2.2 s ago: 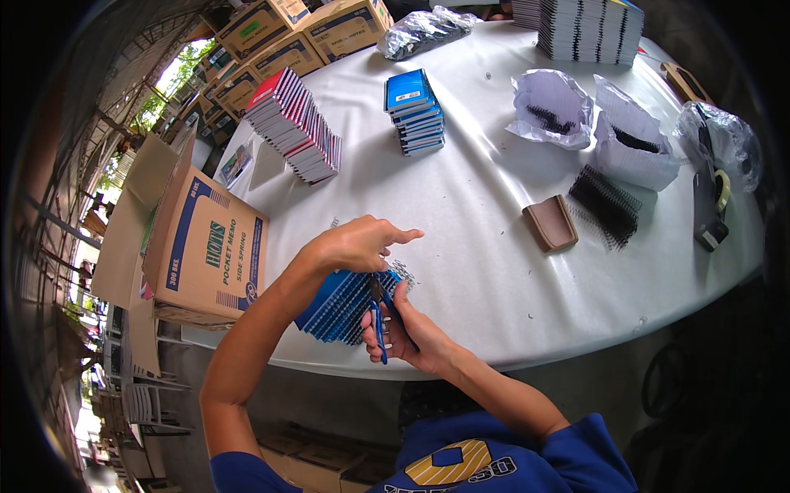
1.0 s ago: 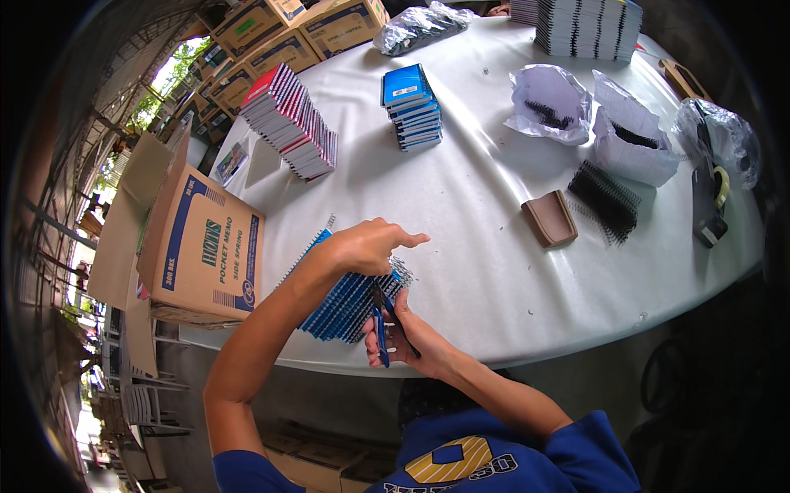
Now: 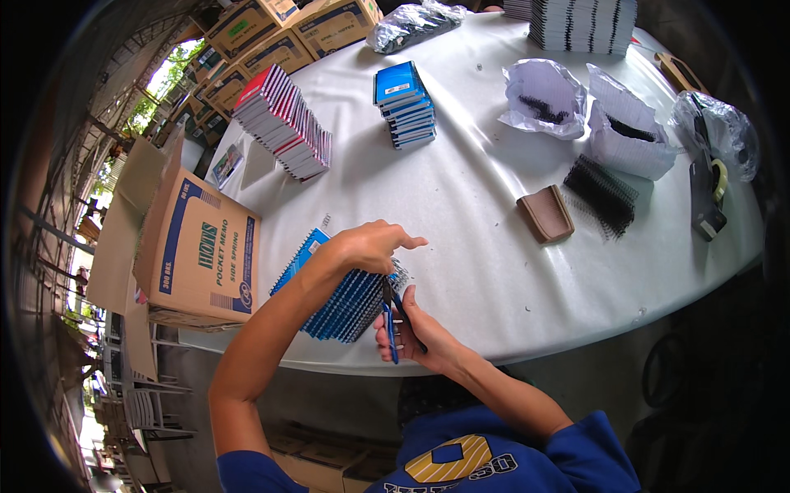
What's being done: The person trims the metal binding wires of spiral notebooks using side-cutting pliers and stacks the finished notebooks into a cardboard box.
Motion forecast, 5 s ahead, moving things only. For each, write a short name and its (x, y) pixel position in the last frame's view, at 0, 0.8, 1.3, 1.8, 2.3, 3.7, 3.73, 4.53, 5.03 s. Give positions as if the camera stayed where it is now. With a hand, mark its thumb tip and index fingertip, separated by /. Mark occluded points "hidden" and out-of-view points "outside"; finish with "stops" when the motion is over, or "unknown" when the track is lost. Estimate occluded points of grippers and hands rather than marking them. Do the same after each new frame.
blue-handled cutting pliers: (393, 318) (396, 316) (398, 316) (400, 322) (400, 322) (406, 311) (407, 311) (475, 263) (516, 256)
left hand: (386, 269)/(423, 239) (389, 274)/(417, 253) (395, 274)/(403, 261) (393, 279)/(402, 264) (391, 280)/(401, 271) (394, 270)/(408, 261) (395, 269)/(409, 260) (404, 269)/(414, 257) (391, 234)/(395, 188)
right hand: (409, 284)/(383, 327) (415, 286)/(384, 326) (415, 282)/(385, 325) (416, 287)/(387, 329) (415, 288)/(387, 331) (418, 283)/(397, 322) (419, 283)/(401, 321) (463, 269)/(484, 280) (410, 323)/(395, 256)

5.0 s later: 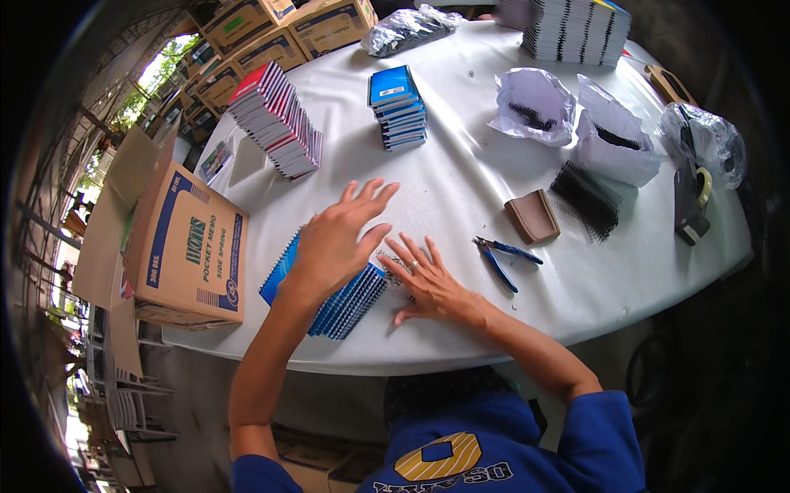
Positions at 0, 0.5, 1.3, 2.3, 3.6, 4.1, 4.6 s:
blue-handled cutting pliers: (501, 256) (501, 256) (501, 256) (501, 256) (473, 263) (361, 243) (367, 241)
stack of blue spiral notebooks: (331, 293) (331, 293) (327, 290) (322, 277) (322, 277) (328, 270) (332, 269)
small wire clippings: (397, 279) (418, 259) (505, 106) hidden hidden hidden hidden
left hand: (384, 231)/(389, 185) (273, 326)/(255, 293) (359, 337)/(334, 322) (355, 324)/(310, 309) (303, 320)/(271, 305) (345, 264)/(335, 242) (348, 267)/(339, 244)
right hand: (398, 321)/(385, 254) (427, 270)/(425, 264) (527, 115)/(526, 111) (399, 181)/(382, 181) (486, 282)/(464, 262) (379, 236)/(346, 238) (382, 244)/(366, 242)

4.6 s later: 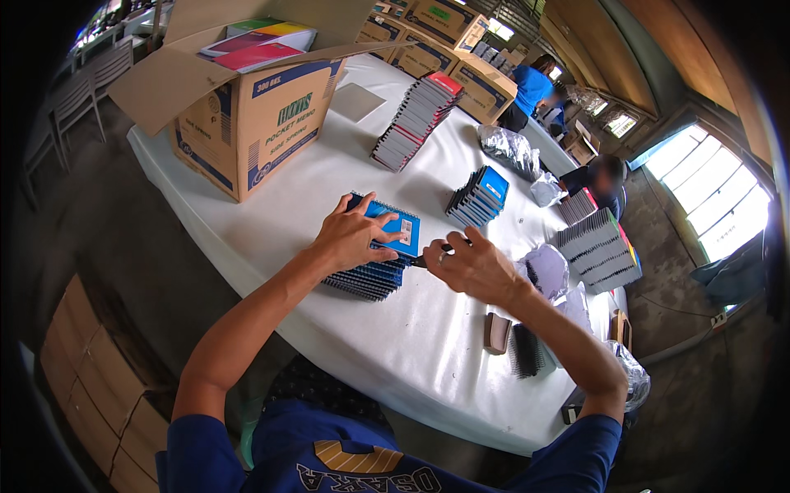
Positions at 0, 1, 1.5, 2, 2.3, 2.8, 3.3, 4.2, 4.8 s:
blue-handled cutting pliers: (427, 259) (422, 262) (416, 266) (418, 260) (408, 277) (411, 280) (411, 284) (405, 288) (397, 292)
left hand: (395, 261)/(397, 240) (379, 272)/(398, 239) unknown
right hand: (439, 271)/(434, 261) (437, 275)/(427, 265) (428, 276)/(426, 270) (432, 276)/(417, 266) (432, 287)/(431, 281) (433, 290)/(431, 287) (429, 293)/(425, 288) (423, 294)/(422, 287) (418, 302)/(417, 298)

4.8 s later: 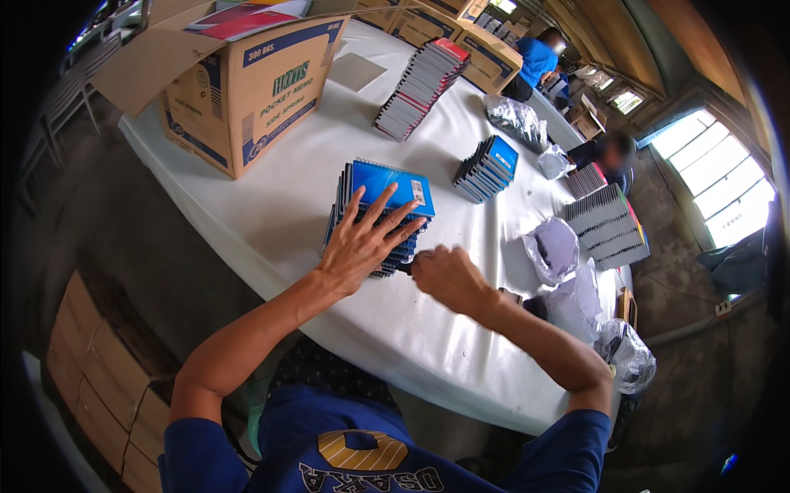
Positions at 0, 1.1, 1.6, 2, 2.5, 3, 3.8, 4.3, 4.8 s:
blue-handled cutting pliers: (409, 269) (417, 259) (414, 265) (421, 262) (414, 265) (411, 265) (437, 293) stops
stack of blue spiral notebooks: (381, 219) hidden (385, 216) (384, 216) (383, 215) (384, 216) (381, 216) (374, 222) (395, 237)
right hand: (430, 279)/(429, 274) (422, 275)/(413, 269) (430, 280)/(426, 268) (424, 276)/(412, 265) (424, 281)/(414, 269) (418, 280)/(409, 275) (443, 146)/(417, 169) (399, 210)/(383, 216) (454, 226)/(432, 233)

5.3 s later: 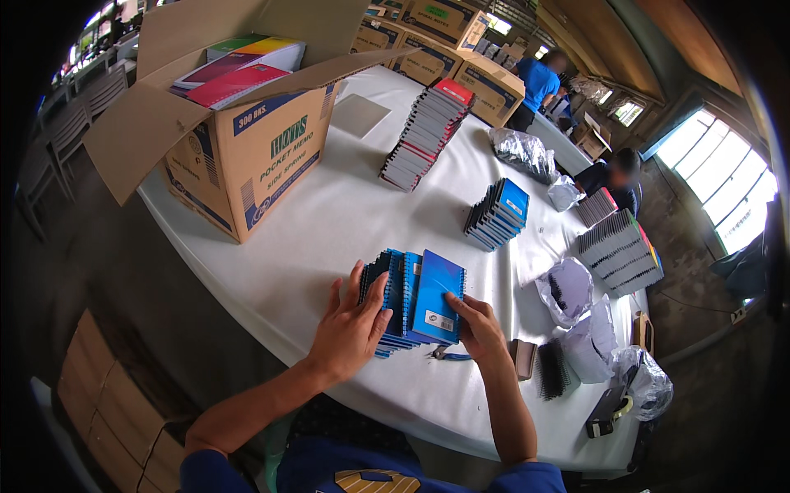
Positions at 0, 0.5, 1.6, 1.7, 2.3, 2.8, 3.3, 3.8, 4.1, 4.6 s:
small bunch of blue spiral notebooks: (438, 297) (446, 307) (448, 316) (447, 313) (466, 279) (471, 279) (477, 262) (469, 254) (521, 199) (515, 199)
left hand: (386, 312)/(382, 272) (432, 325)/(410, 259) (422, 339)/(415, 285) (434, 345)/(429, 286) (452, 284)/(474, 240) (447, 281)/(471, 248) (460, 279)/(496, 236) (444, 264)/(452, 254) (513, 192)/(507, 174) (508, 189)/(496, 174)
right hand: (451, 293)/(442, 299) (456, 309)/(440, 302) (458, 313)/(445, 303) (455, 316)/(446, 303) (464, 293)/(478, 268) (457, 291)/(468, 273) (489, 276)/(486, 257) (467, 266)/(481, 244) (530, 197)/(533, 198) (527, 191)/(530, 201)

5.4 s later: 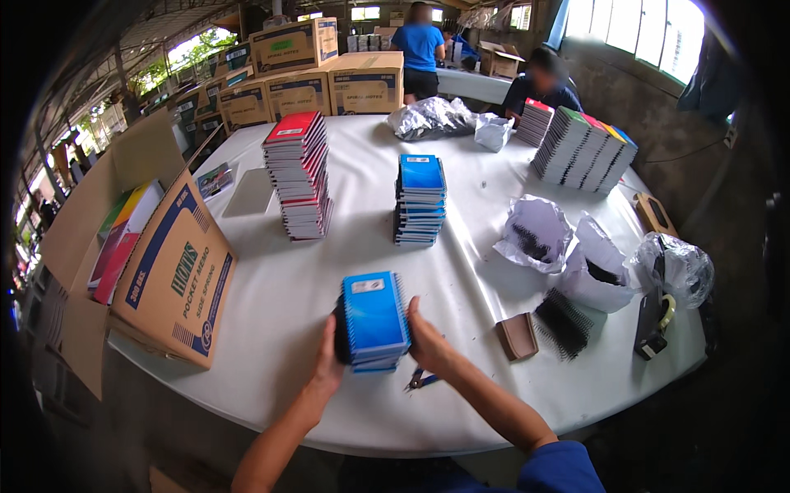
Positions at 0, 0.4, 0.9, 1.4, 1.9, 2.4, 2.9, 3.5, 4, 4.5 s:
blue-handled cutting pliers: (422, 378) (422, 378) (422, 378) (459, 375) (489, 352) (484, 363) (479, 358) (454, 361) (454, 361) hidden
stack of blue spiral notebooks: (373, 322) (426, 258) (425, 254) (422, 256) (422, 256) (422, 256) (422, 256) (422, 256) hidden hidden
left hand: (328, 315)/(350, 307) (398, 253)/(405, 246) (396, 255)/(397, 245) (357, 382)/(343, 348) (339, 394)/(336, 370) (345, 411)/(344, 384) (311, 433)/(315, 401) (75, 418)/(61, 360) (149, 329)/(121, 289) (102, 310)/(94, 283)
right hand: (413, 295)/(381, 314) (462, 241)/(431, 247) (464, 242)/(438, 248) (452, 384)/(449, 367) (486, 350)/(489, 332) (488, 378)/(487, 358) (494, 342)/(501, 323) (134, 231)/(112, 240) (126, 238)/(112, 240) (116, 262)/(124, 273)

